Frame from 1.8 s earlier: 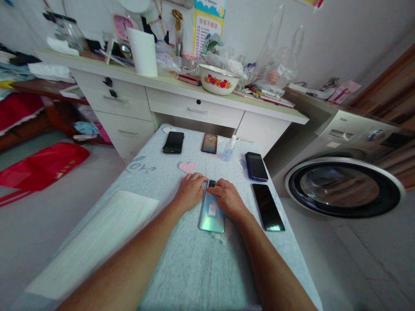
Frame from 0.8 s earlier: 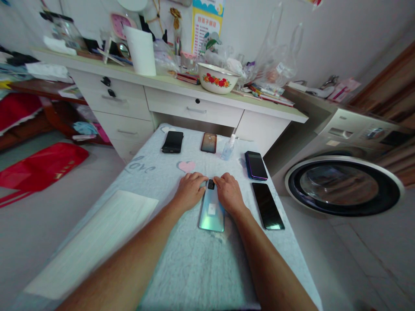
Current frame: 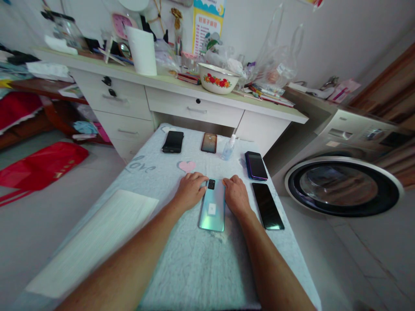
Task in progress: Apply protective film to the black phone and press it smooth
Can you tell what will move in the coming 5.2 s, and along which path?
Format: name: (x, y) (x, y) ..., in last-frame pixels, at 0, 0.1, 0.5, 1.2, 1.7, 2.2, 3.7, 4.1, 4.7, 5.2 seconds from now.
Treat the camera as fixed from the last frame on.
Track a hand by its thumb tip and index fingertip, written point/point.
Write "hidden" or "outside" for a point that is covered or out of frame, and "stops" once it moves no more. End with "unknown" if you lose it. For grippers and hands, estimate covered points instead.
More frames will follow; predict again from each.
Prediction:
right hand: (226, 182)/(223, 186) (225, 182)/(222, 185) (220, 182)/(216, 183) (217, 189)/(213, 190) (217, 191)/(214, 194) (219, 192)/(213, 193) (215, 200)/(210, 203) (217, 195)/(212, 196) (217, 193)/(213, 194) (218, 193)/(213, 193)

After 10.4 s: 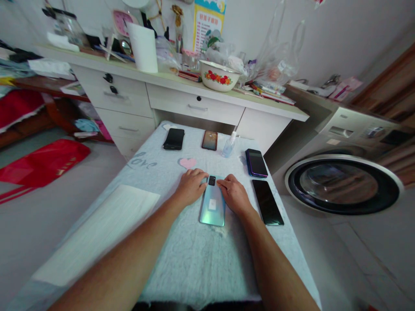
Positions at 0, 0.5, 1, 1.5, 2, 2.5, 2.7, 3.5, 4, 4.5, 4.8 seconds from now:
right hand: (219, 184)/(216, 186) (217, 187)/(213, 189) (215, 189)/(211, 191) (217, 188)/(213, 191) (216, 189)/(212, 191) (217, 189)/(214, 192) (218, 189)/(213, 191) (217, 186)/(214, 190) (215, 192)/(212, 195) (218, 197)/(213, 200) (221, 189)/(217, 192)

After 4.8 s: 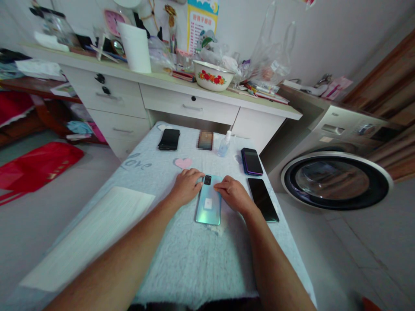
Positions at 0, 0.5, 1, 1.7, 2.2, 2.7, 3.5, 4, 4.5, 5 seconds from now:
right hand: (217, 188)/(213, 191) (214, 191)/(209, 194) (214, 187)/(209, 187) (219, 179)/(216, 179) (218, 183)/(214, 184) (212, 198)/(205, 199) (219, 185)/(214, 185) (219, 190)/(215, 192) (221, 179)/(218, 179) (222, 186)/(219, 186)

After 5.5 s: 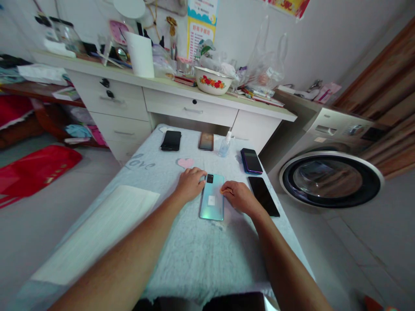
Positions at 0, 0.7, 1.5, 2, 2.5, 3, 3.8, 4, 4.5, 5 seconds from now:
right hand: (225, 192)/(221, 193) (224, 213)/(223, 214) (221, 193)/(216, 195) (217, 201)/(211, 202) (216, 185)/(213, 190) (212, 186)/(208, 189) (208, 199)/(201, 203) (209, 194)/(202, 197) (206, 202)/(201, 208) (208, 210)/(200, 220)

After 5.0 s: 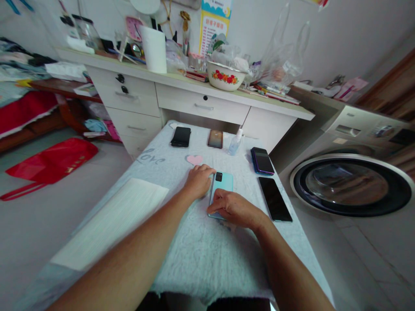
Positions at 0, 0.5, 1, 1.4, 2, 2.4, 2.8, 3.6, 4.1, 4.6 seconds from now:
right hand: (217, 209)/(209, 218) (218, 197)/(211, 202) (217, 205)/(209, 213) (218, 192)/(210, 194) (220, 185)/(213, 186) (222, 198)/(215, 202) (222, 204)/(216, 210) (227, 192)/(221, 196) (224, 205)/(217, 210) (221, 203)/(214, 208)

